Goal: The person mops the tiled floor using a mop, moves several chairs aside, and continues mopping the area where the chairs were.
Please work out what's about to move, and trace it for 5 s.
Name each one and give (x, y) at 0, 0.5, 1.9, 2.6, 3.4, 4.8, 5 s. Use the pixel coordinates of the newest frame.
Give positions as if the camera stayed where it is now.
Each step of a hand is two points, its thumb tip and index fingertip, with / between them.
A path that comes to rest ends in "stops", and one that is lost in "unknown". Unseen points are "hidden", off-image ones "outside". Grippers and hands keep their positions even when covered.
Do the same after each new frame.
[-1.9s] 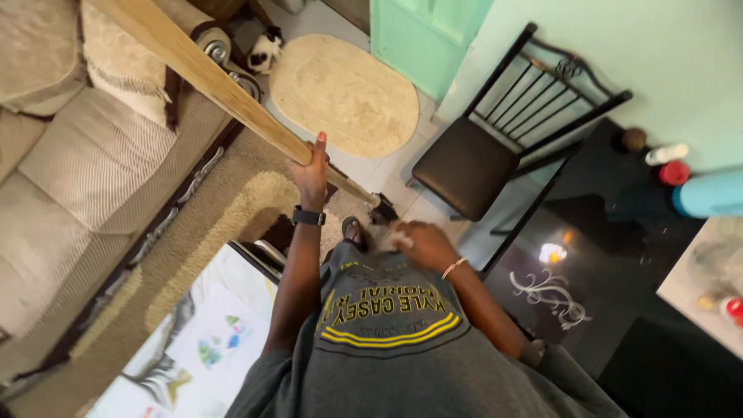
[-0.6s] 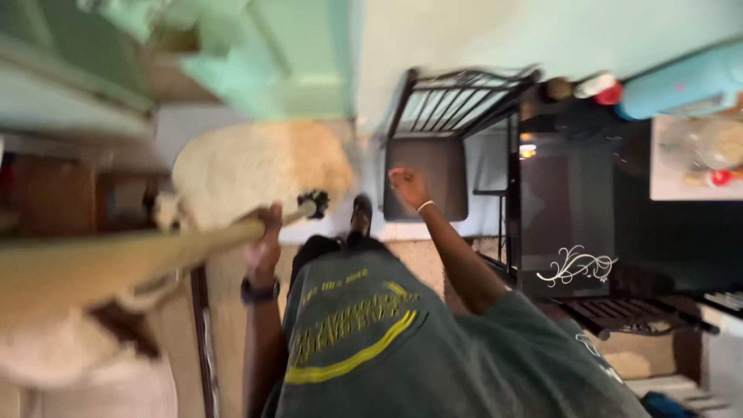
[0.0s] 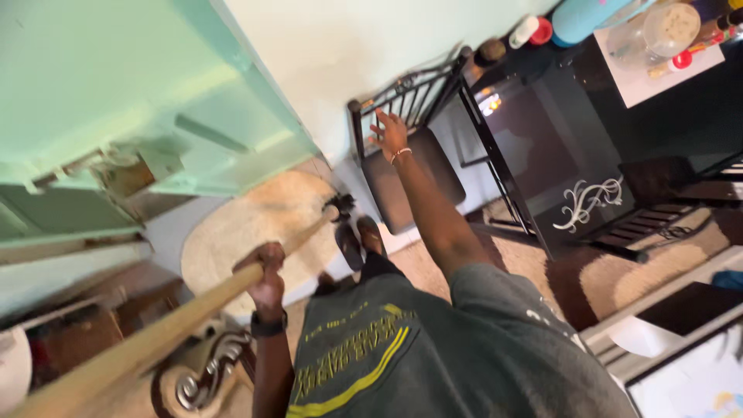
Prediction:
wooden-handled mop: (253, 273) (220, 298) (487, 369) (660, 386) (680, 279) (740, 272) outside
black metal chair with padded seat: (409, 145) (415, 156) (528, 308) (565, 370) (573, 379) (588, 388) (588, 388)
black metal chair with padded seat: (644, 226) (644, 226) (644, 226) (644, 226) (644, 226) (652, 225) (655, 248)
left hand: (276, 243)/(277, 257) (232, 272)/(237, 290) (515, 367)/(489, 382) (685, 398)/(647, 389) (692, 305)/(670, 300) outside/(721, 283) outside/(728, 282)
right hand: (380, 112)/(385, 110) (378, 115)/(378, 123) (559, 412)/(569, 379) (586, 398)/(599, 388) (590, 411)/(597, 399) (651, 235)/(654, 230) (670, 275)/(673, 272)

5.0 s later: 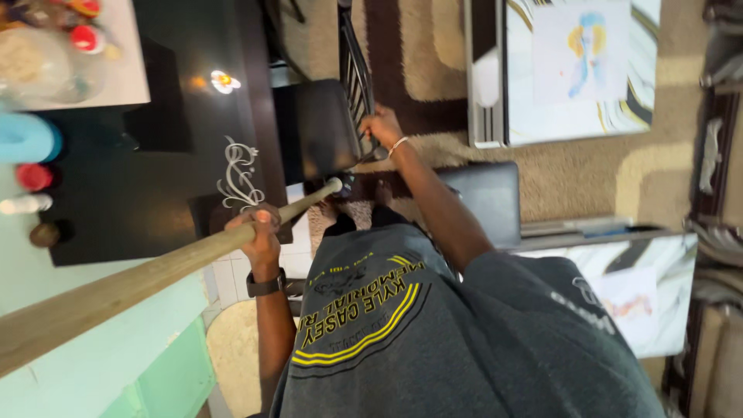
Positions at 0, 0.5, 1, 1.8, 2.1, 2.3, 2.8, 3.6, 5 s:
wooden-handled mop: (246, 233) (309, 192) (313, 154) (214, 112) (189, 93) (180, 78) (211, 47) outside outside
black metal chair with padded seat: (331, 122) (427, 116) (479, 114) (482, 102) stops
black metal chair with padded seat: (279, 17) (279, 17) (279, 17) (279, 17) (279, 17) outside outside outside outside
left hand: (266, 210)/(276, 225) (332, 174)/(331, 188) (336, 140)/(329, 159) (224, 79)/(240, 104) (194, 59)/(215, 92) (187, 40)/(212, 76) (224, 4)/(236, 37) outside outside
right hand: (363, 121)/(361, 116) (505, 125)/(503, 114) (590, 121)/(594, 117) (327, 64)/(333, 65) outside outside outside outside outside

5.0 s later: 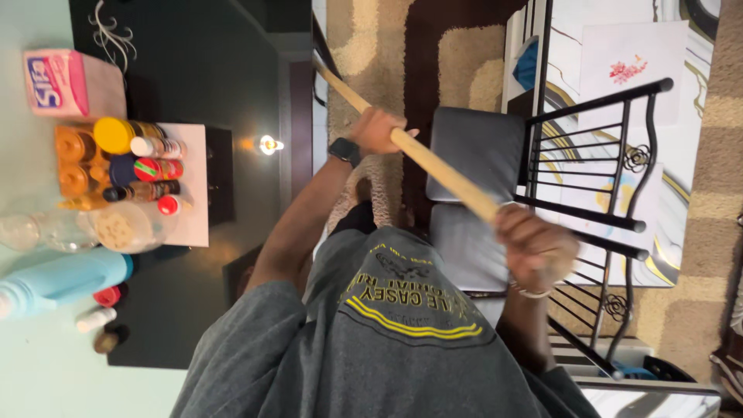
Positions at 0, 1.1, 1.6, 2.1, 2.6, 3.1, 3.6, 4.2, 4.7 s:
wooden-handled mop: (397, 136) (385, 176) (373, 191) (352, 157) (355, 173) (371, 143) (388, 184) (394, 213) (384, 156)
left hand: (416, 130)/(391, 136) (383, 190)/(378, 172) (369, 192)/(361, 181) (376, 177)/(369, 161) (368, 166)/(351, 162) (378, 158)/(363, 134) (399, 180)/(387, 187) (397, 216)/(396, 214) (382, 157)/(378, 150)
right hand: (536, 264)/(526, 254) (416, 223)/(425, 232) (418, 227)/(417, 238) (391, 172)/(397, 178) (392, 156)/(400, 159) (407, 163)/(419, 171) (446, 177)/(447, 191) (466, 159)/(477, 174) (422, 208)/(423, 207)

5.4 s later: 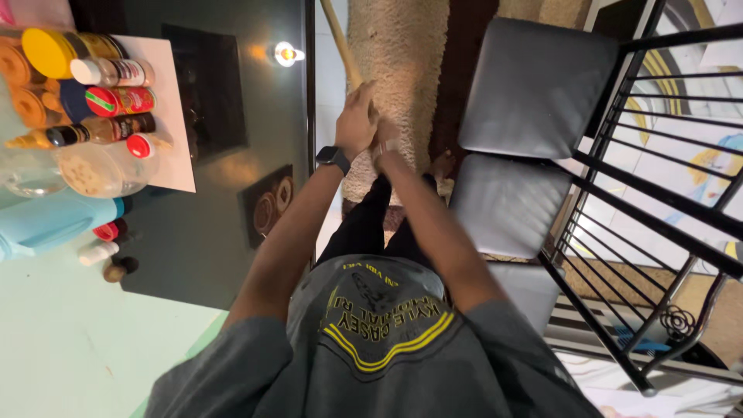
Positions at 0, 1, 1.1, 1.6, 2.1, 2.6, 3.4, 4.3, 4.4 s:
wooden-handled mop: (346, 58) (412, 140) (426, 139) (398, 89) (362, 72) (392, 98) (374, 69) (386, 199) (390, 203)
left hand: (375, 111)/(375, 79) (426, 149)/(417, 129) (441, 147)/(427, 132) (396, 104)/(395, 101) (378, 87)/(368, 81) (390, 93)/(386, 93) (361, 84)/(357, 51) (384, 216)/(372, 206) (389, 218)/(378, 210)
right hand: (365, 121)/(374, 108) (442, 240)/(452, 215) (472, 213)/(477, 210) (484, 145)/(468, 157) (420, 96)/(414, 112) (454, 59)/(466, 83) (432, 129)/(422, 134) (524, 153)/(515, 176) (553, 153)/(538, 181)

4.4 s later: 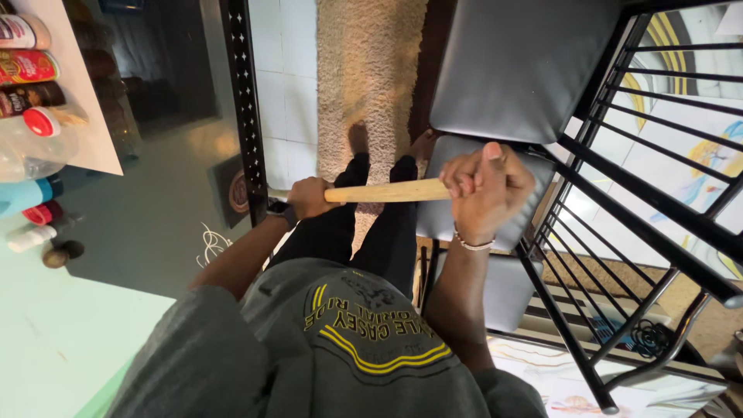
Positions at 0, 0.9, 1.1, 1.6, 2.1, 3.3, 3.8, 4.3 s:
wooden-handled mop: (327, 195) (314, 57) (299, 80) (339, 157) (322, 76) (322, 197) (344, 120) (287, 47)
left hand: (344, 206)/(333, 196) (317, 58)/(314, 40) (304, 97)/(297, 71) (351, 168)/(344, 165) (330, 86)/(320, 72) (336, 204)/(332, 201) (367, 120)/(359, 112) (292, 31)/(297, 21)
right hand: (496, 148)/(480, 181) (385, 116)/(371, 141) (367, 105)/(366, 133) (427, 88)/(423, 104) (409, 116)/(398, 146) (415, 98)/(421, 136) (464, 169)/(461, 168) (342, 105)/(335, 127)

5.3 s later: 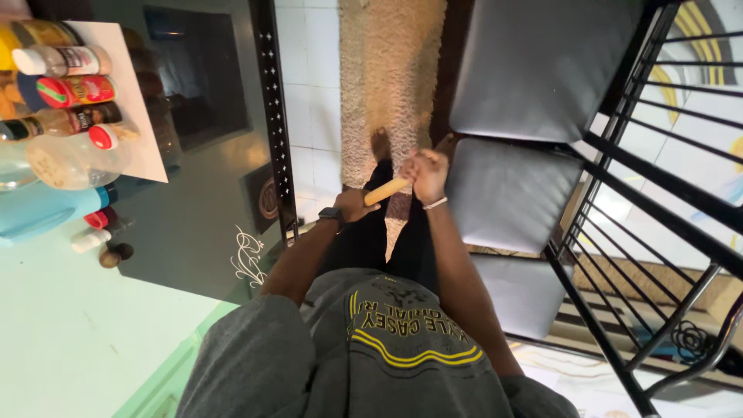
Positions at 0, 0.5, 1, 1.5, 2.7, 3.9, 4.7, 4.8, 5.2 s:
wooden-handled mop: (366, 201) (348, 136) (319, 199) (269, 327) outside outside (307, 403) (290, 392) (226, 374)
left hand: (380, 208)/(373, 200) (362, 134)/(358, 120) (360, 167)/(345, 173) (328, 278)/(319, 283) outside (315, 404)/(309, 396) (328, 390)/(326, 387) (316, 379)/(313, 375) (265, 351)/(257, 347)
right hand: (415, 155)/(411, 159) (406, 184)/(409, 202) (345, 304)/(349, 315) outside outside outside outside outside outside

